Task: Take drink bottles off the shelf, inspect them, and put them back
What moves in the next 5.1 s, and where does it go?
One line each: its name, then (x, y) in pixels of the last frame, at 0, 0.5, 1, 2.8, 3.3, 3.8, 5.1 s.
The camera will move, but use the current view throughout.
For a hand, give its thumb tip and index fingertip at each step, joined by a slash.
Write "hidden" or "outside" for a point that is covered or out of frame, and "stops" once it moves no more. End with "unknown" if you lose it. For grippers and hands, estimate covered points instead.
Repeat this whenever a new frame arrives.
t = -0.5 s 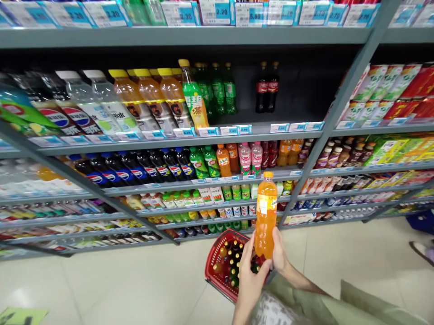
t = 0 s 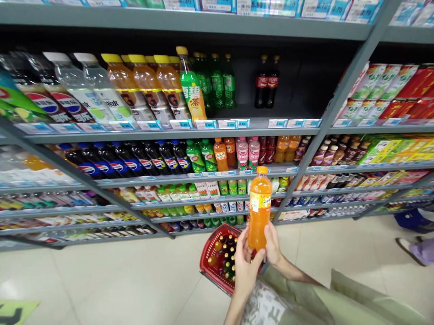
orange soda bottle: (259, 209) (257, 216) (264, 231) (260, 244) (251, 244) (251, 248) (236, 175)
left hand: (261, 248)/(247, 229) (253, 257)/(244, 237) (253, 263)/(261, 268) (238, 258)/(262, 266) unknown
right hand: (265, 225)/(255, 220) (257, 232)/(254, 217) (293, 193)/(271, 186) (285, 192)/(261, 188) (261, 211)/(256, 214) (257, 246)/(257, 236) (237, 175)/(241, 169)

